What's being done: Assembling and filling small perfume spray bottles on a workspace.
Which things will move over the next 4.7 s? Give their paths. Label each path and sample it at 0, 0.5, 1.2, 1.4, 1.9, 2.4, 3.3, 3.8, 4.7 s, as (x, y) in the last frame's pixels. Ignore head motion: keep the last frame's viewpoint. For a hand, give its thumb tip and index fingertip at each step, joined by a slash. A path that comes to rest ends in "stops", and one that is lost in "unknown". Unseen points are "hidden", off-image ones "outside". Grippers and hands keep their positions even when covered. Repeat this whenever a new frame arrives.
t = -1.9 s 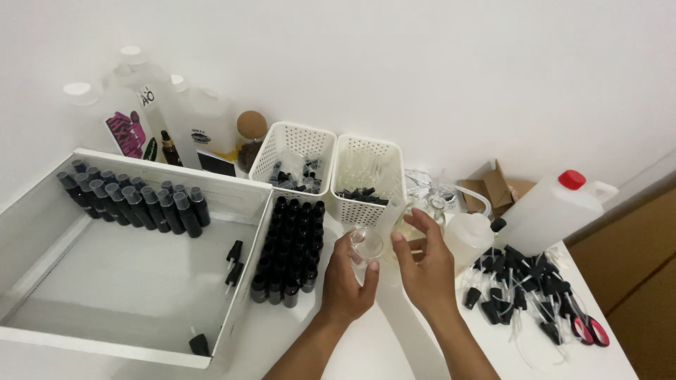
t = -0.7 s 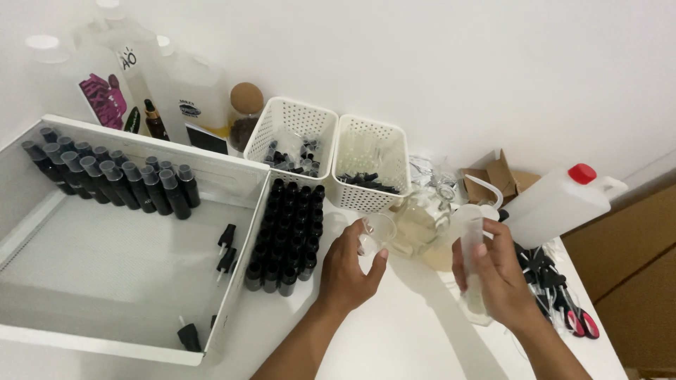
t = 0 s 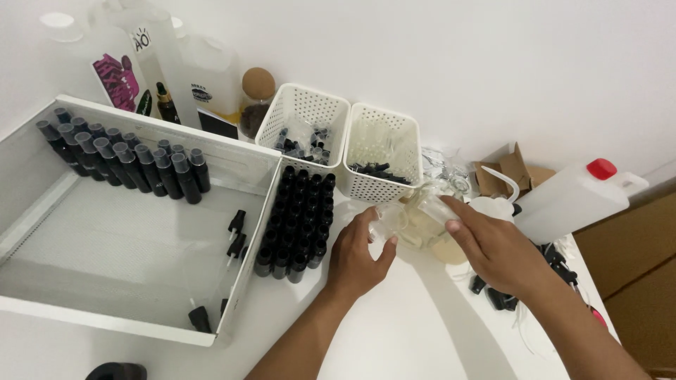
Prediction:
right hand: (451, 223)/(443, 200) (442, 222)/(434, 201) (434, 221)/(430, 201) (437, 220)/(432, 199) stops

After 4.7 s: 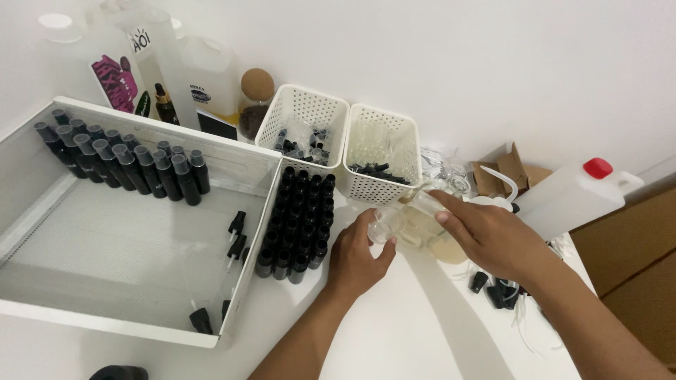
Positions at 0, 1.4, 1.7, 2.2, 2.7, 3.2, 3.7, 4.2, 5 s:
small clear glass beaker: (383, 225) (386, 224) (385, 223) (386, 225) (385, 223) (381, 223) (380, 228) (398, 236) (453, 259)
translucent plastic measuring cylinder: (443, 213) (439, 216) (440, 215) (439, 215) (432, 226) (467, 226) (410, 206) stops
left hand: (393, 241)/(377, 215) (398, 239)/(379, 210) (396, 238)/(377, 209) (396, 239)/(378, 209) (385, 233)/(385, 203) (393, 234)/(374, 206) (396, 243)/(370, 210) (410, 253)/(387, 220) (324, 282)/(322, 263)
right hand: (439, 215)/(433, 195) (436, 219)/(428, 197) (436, 218)/(427, 196) (434, 218)/(428, 197) (429, 229)/(425, 214) (459, 210)/(454, 193) (405, 200)/(417, 190) (393, 262)/(418, 217) (445, 278)/(457, 247)

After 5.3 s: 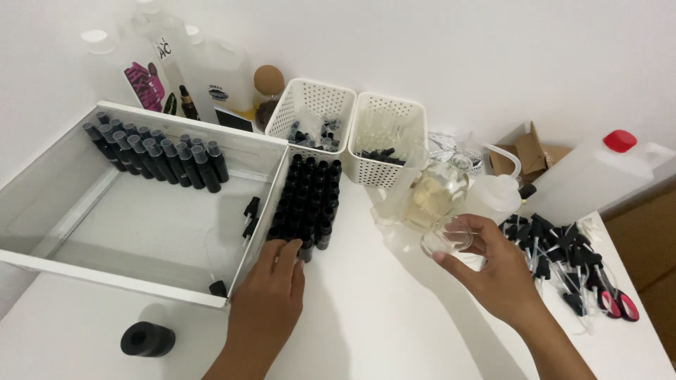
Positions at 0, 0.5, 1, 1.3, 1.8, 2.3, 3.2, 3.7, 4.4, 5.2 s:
small clear glass beaker: (447, 237) (439, 241) (425, 229) (421, 212) (425, 202) (437, 197) (446, 144) (437, 134) (426, 131) (423, 128)
small black perfume bottle: (306, 248) (305, 249) (317, 253) (338, 256) (371, 237) (383, 220) (397, 159) (395, 157) (390, 159) (389, 159)
left hand: (298, 264)/(298, 242) (301, 261)/(303, 245) (315, 267)/(318, 264) (332, 269)/(335, 257) (372, 236)/(367, 216) (380, 204)/(392, 197) (396, 163)/(402, 154) (393, 162)/(402, 141) (390, 164)/(398, 143) (388, 164)/(396, 143)
right hand: (438, 256)/(453, 228) (431, 260)/(446, 229) (417, 247)/(428, 214) (411, 231)/(423, 197) (416, 221)/(429, 187) (431, 215)/(443, 179) (438, 164)/(447, 125) (431, 156)/(443, 112) (430, 152)/(425, 109) (431, 149)/(422, 107)

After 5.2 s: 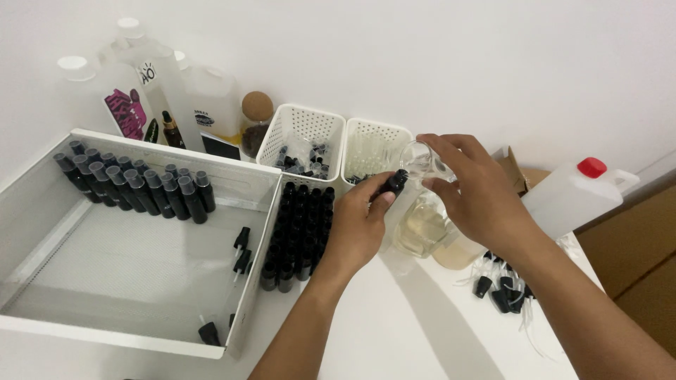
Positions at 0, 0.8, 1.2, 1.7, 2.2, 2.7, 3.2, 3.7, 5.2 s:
small clear glass beaker: (423, 160) (422, 163) (421, 163) (419, 162) (414, 162) (411, 162) (409, 162) (406, 163) (436, 309)
right hand: (430, 180)/(421, 140) (429, 180)/(420, 142) (431, 180)/(420, 141) (428, 179)/(417, 140) (430, 177)/(414, 142) (430, 177)/(411, 143) (435, 176)/(407, 141) (468, 183)/(406, 143) (495, 308)/(470, 281)

